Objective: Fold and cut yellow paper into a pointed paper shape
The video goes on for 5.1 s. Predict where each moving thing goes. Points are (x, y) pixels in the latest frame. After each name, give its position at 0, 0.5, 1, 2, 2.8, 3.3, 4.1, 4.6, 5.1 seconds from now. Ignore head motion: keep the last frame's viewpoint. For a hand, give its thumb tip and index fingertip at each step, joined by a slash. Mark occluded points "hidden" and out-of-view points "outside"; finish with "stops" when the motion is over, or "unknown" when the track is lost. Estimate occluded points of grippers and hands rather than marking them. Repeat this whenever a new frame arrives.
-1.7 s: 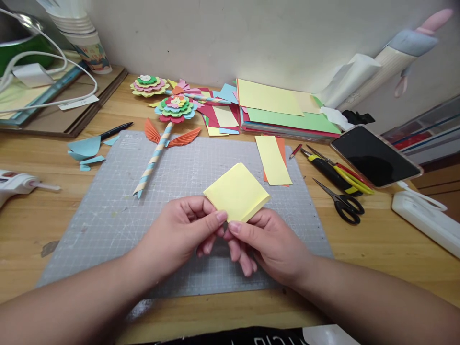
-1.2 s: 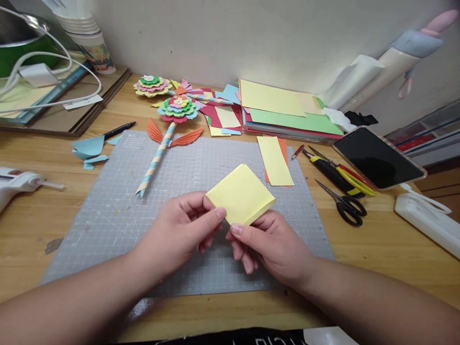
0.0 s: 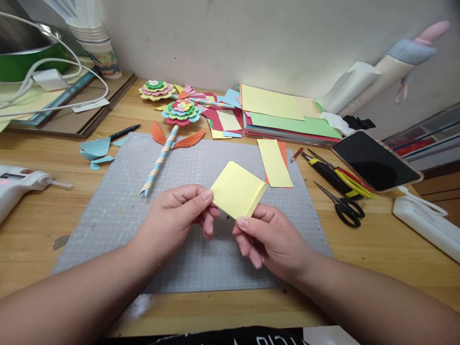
folded yellow origami paper: (238, 191) (226, 175) (228, 189) (225, 203) (222, 219) (221, 234) (220, 228) (216, 231) (213, 230)
left hand: (220, 194)/(220, 212) (212, 189)/(212, 209) (204, 181)/(203, 171) (214, 209)/(199, 177) (222, 219)/(219, 197) (221, 227)/(220, 234) (201, 226)/(195, 237) (217, 242)/(212, 222) (205, 244)/(207, 224)
right hand: (234, 218)/(235, 234) (243, 199)/(235, 213) (247, 203)/(250, 221) (251, 214)/(250, 231) (237, 215)/(226, 220) (241, 241)/(234, 217) (245, 217)/(244, 226) (229, 235)/(223, 233) (225, 243)/(216, 231)

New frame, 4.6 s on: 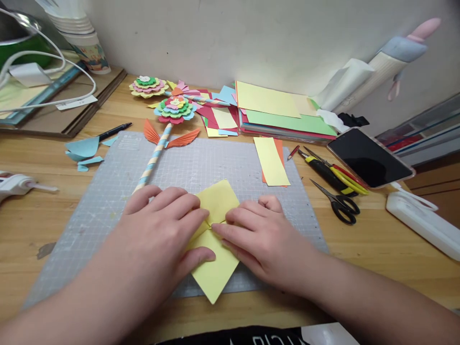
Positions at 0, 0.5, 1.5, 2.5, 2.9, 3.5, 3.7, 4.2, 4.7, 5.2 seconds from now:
left hand: (213, 245)/(208, 224) (202, 247)/(203, 226) (202, 240)/(205, 224) (204, 242)/(207, 225) (201, 240)/(205, 227) (199, 240)/(203, 229) (197, 242)/(204, 229) (200, 240)/(211, 220) (200, 241)/(211, 219) (198, 243)/(205, 214)
right hand: (226, 237)/(219, 235) (222, 246)/(213, 233) (222, 244)/(211, 235) (226, 241)/(216, 236) (222, 243)/(213, 234) (223, 236)/(211, 236) (221, 241)/(211, 235) (233, 226)/(217, 227) (221, 239)/(210, 235) (218, 248)/(205, 232)

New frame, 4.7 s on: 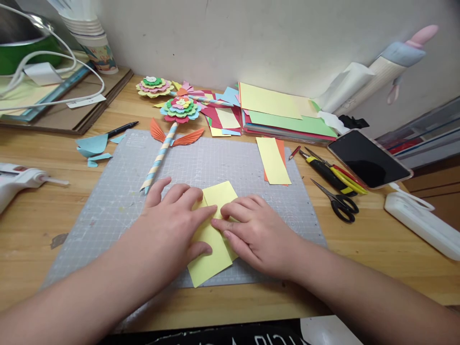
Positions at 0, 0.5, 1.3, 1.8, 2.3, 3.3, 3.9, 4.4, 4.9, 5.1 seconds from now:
left hand: (204, 236)/(215, 214) (202, 237)/(209, 210) (206, 206)/(200, 203) (207, 213)/(210, 199) (209, 224)/(212, 232) (196, 236)/(215, 240) (198, 236)/(215, 233) (198, 240)/(215, 238) (200, 216)/(215, 231) (201, 217)/(212, 229)
right hand: (225, 232)/(214, 229) (222, 241)/(209, 227) (223, 237)/(210, 230) (223, 235)/(211, 234) (239, 252)/(227, 247) (232, 249)/(219, 244) (224, 249)/(220, 243) (240, 284)/(236, 284) (220, 259)/(212, 249) (209, 254)/(204, 235)

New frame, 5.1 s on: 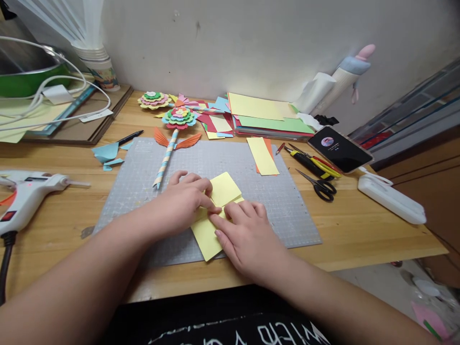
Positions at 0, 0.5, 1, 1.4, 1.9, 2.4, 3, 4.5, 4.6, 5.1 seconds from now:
folded yellow origami paper: (216, 213) (221, 207) (219, 213) (219, 213) (221, 213) (219, 214) (219, 213) (220, 211) (220, 212) (225, 198)
left hand: (206, 205)/(216, 214) (206, 210)/(216, 215) (211, 214)/(218, 218) (205, 218)/(219, 216) (203, 217)/(222, 218) (208, 215)/(221, 218) (213, 213)/(219, 220) (209, 202)/(210, 207) (207, 200)/(207, 193) (211, 176)/(207, 183)
right hand: (216, 230)/(210, 219) (199, 244)/(198, 237) (233, 218)/(218, 211) (230, 216)/(217, 205) (252, 202)/(239, 195) (232, 222)/(220, 211) (231, 223)/(223, 215) (227, 195)/(219, 177) (228, 196)/(220, 176) (235, 188)/(228, 162)

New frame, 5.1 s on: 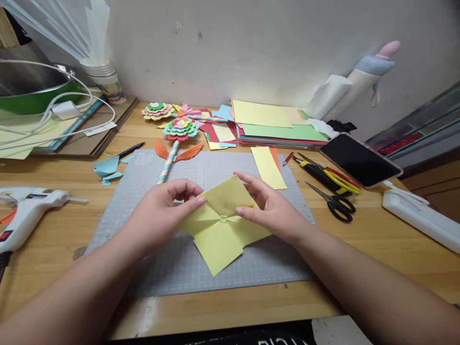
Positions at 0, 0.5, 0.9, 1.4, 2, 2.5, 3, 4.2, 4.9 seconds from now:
left hand: (207, 198)/(203, 203) (193, 223)/(196, 235) (214, 224)/(223, 222) (207, 226)/(228, 226) (212, 226)/(206, 223) (216, 228)/(213, 212) (213, 217)/(214, 221) (197, 252)/(220, 235) (191, 256)/(209, 263)
right hand: (235, 209)/(228, 178) (237, 250)/(233, 241) (237, 230)/(228, 229) (234, 237)/(225, 228) (236, 238)/(237, 233) (238, 233)/(237, 226) (231, 227)/(228, 227) (236, 229)/(217, 215) (236, 229)/(216, 215)

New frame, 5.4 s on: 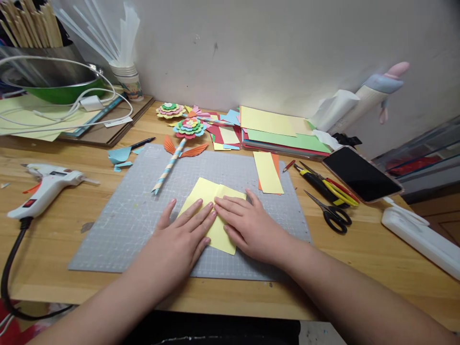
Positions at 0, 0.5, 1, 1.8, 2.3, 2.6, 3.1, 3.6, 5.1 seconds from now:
folded yellow origami paper: (215, 213) (216, 213) (216, 214) (215, 222) (212, 227) (213, 226) (214, 227) (213, 228) (214, 223)
left hand: (210, 235)/(221, 215) (211, 236)/(221, 218) (211, 239)/(218, 214) (206, 232)/(212, 215) (204, 228)/(212, 216) (205, 230)/(214, 218) (204, 231)/(214, 214) (204, 233)/(214, 216) (207, 246)/(227, 236)
right hand: (226, 225)/(211, 208) (222, 218)/(207, 206) (218, 209)/(213, 189) (219, 220)/(216, 198) (217, 244)/(206, 226) (219, 244)/(207, 223) (220, 225)/(214, 227) (218, 227)/(214, 233) (222, 222)/(221, 232)

